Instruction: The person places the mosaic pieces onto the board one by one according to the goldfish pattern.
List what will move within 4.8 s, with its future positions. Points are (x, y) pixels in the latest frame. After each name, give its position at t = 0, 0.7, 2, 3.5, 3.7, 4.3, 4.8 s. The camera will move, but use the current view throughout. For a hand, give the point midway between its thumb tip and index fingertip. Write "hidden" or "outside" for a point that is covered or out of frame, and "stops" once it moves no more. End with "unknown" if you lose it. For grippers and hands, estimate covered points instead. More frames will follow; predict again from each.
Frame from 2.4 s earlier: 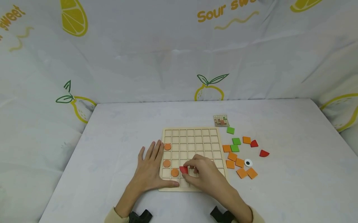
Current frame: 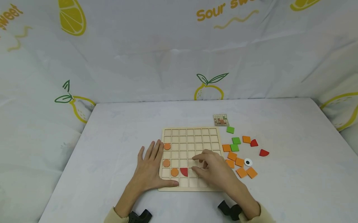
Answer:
white round eye tile: (248, 162) hidden (248, 162) (249, 156) (247, 153) (227, 146) (206, 147)
right hand: (196, 166) (229, 156) (249, 166) (251, 159) (249, 157) (229, 148) (208, 150)

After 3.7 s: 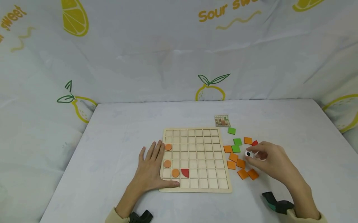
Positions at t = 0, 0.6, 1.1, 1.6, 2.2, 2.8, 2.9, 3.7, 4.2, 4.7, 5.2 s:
white round eye tile: (249, 154) (229, 147) (208, 148) (193, 154) (183, 162) stops
right hand: (251, 158) (230, 149) (209, 151) (194, 157) (184, 165) (185, 165) (185, 164) (185, 165) (185, 166) (185, 165) (193, 159)

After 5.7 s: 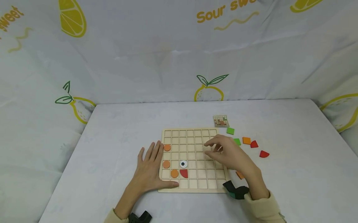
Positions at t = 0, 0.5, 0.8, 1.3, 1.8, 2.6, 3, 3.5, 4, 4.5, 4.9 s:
orange square tile: (226, 149) (226, 149) (226, 149) (226, 149) (226, 149) (227, 148) (226, 146) (221, 144) (205, 147) (190, 151) (185, 154)
right hand: (210, 152) (228, 148) (230, 149) (229, 151) (228, 152) (228, 150) (228, 150) (222, 147) (208, 150) (191, 153) (186, 155)

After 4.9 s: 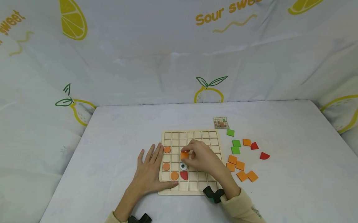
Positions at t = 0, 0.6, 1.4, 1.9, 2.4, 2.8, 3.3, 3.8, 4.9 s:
right hand: (186, 157) (184, 159) (185, 159) (186, 159) (186, 158) (189, 156) (207, 148) (234, 141) (259, 148)

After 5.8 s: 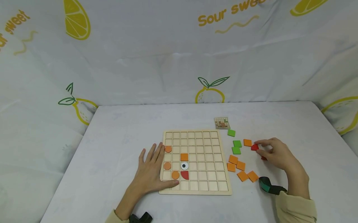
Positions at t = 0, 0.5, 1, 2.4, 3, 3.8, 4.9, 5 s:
red quarter-circle tile: (255, 147) (252, 145) (241, 142) (198, 143) (187, 145) (183, 148) stops
right hand: (262, 149) (259, 148) (246, 145) (204, 146) (192, 148) (188, 150) stops

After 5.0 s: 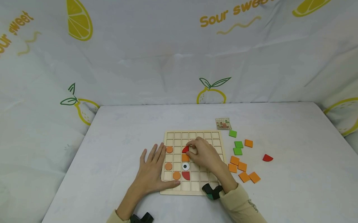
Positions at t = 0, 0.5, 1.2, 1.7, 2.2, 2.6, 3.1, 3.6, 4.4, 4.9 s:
right hand: (190, 152) (192, 151) (197, 154) (213, 159) (229, 162) (239, 166) (238, 171) (238, 173) stops

